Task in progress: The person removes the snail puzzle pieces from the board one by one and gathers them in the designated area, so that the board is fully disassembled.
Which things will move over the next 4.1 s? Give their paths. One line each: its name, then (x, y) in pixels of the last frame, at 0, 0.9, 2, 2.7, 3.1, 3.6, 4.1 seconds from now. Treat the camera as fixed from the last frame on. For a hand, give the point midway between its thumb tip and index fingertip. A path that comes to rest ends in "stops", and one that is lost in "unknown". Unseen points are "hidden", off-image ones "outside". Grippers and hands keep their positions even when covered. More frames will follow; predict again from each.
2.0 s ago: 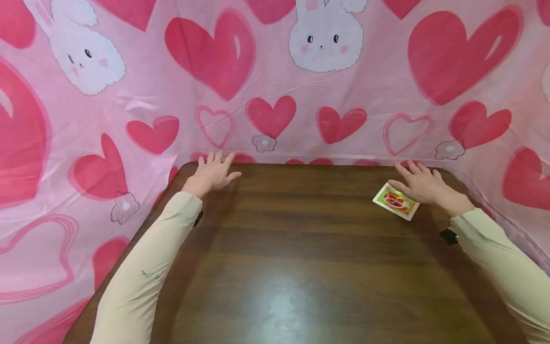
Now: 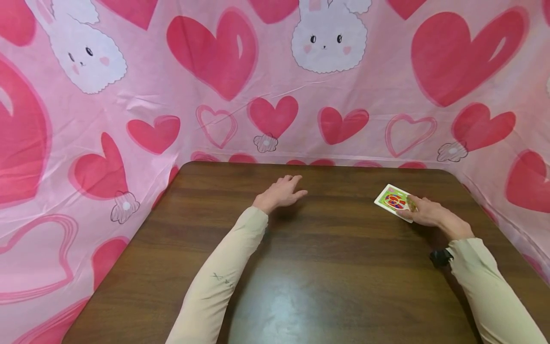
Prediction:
snail puzzle board: (398, 203) (396, 202) (376, 202) (360, 201) (352, 202) (342, 202) (335, 204)
left hand: (304, 185) (307, 197) unknown
right hand: (408, 205) (407, 207) (383, 207) (366, 206) (359, 207) (349, 207) (345, 213)

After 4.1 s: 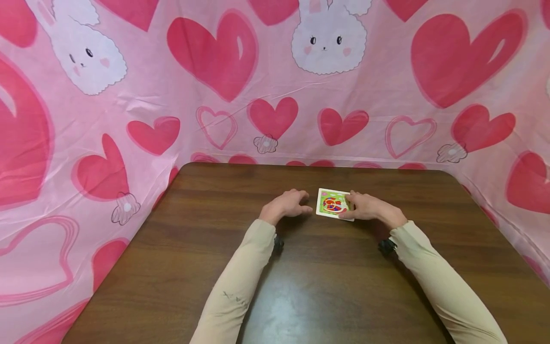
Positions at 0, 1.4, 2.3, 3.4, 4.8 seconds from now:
snail puzzle board: (335, 204) (315, 208) stops
green corner puzzle piece: (325, 196) (305, 200) stops
green edge puzzle piece with tabs: (335, 197) (315, 199) stops
right hand: (345, 213) (322, 209) stops

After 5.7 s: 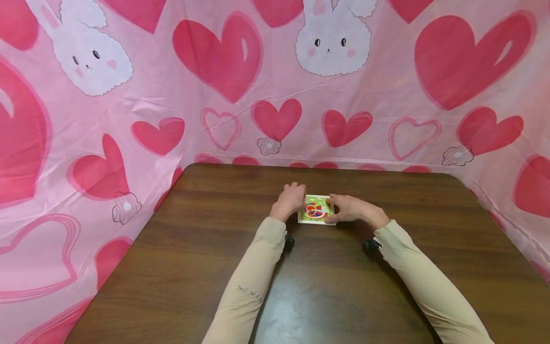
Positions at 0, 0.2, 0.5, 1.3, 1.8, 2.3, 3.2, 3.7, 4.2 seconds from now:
green corner puzzle piece: (308, 203) (308, 203) hidden hidden (309, 196) (300, 191) (278, 190) (267, 190) (256, 192)
left hand: (305, 202) (305, 202) (309, 200) (312, 199) (311, 196) (302, 191) (278, 188) (266, 187) (253, 189)

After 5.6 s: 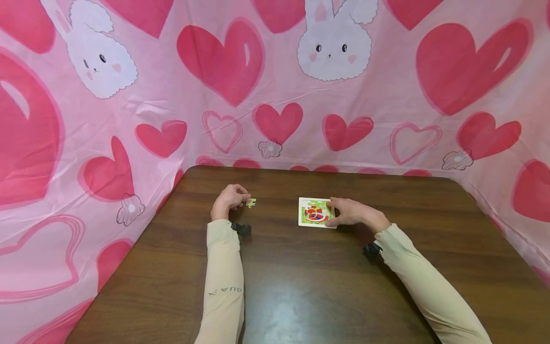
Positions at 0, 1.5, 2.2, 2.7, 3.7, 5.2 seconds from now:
left hand: (247, 196) (282, 187) (301, 189) (314, 198) (317, 207) (316, 204)

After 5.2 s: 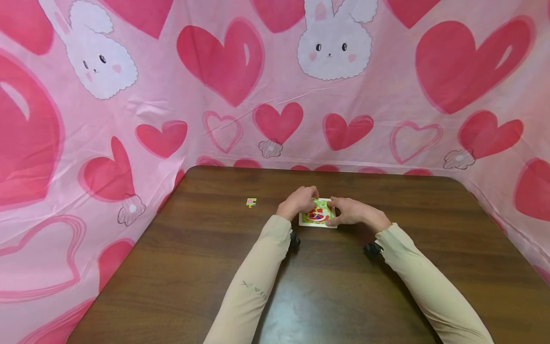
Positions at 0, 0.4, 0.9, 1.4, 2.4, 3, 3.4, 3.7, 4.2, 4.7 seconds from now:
green edge puzzle piece with tabs: (319, 204) (319, 202) (319, 200) (317, 197) (305, 195) (287, 191) (284, 193) (277, 195) (271, 200) (268, 202)
left hand: (317, 204) (315, 203) (315, 202) (313, 199) (301, 196) (283, 190) (278, 192) (273, 192) (267, 195) (264, 197)

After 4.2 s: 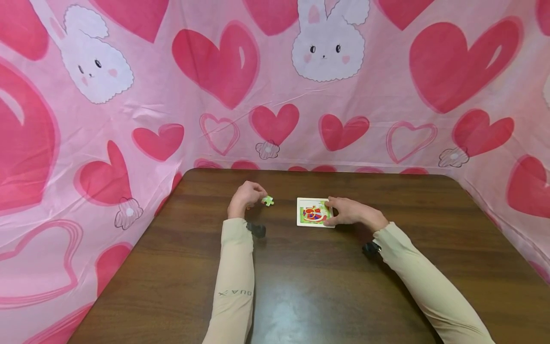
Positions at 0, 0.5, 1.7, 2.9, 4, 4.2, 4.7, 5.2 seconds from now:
left hand: (265, 196) (261, 199) (264, 193) (300, 192) (325, 204) stops

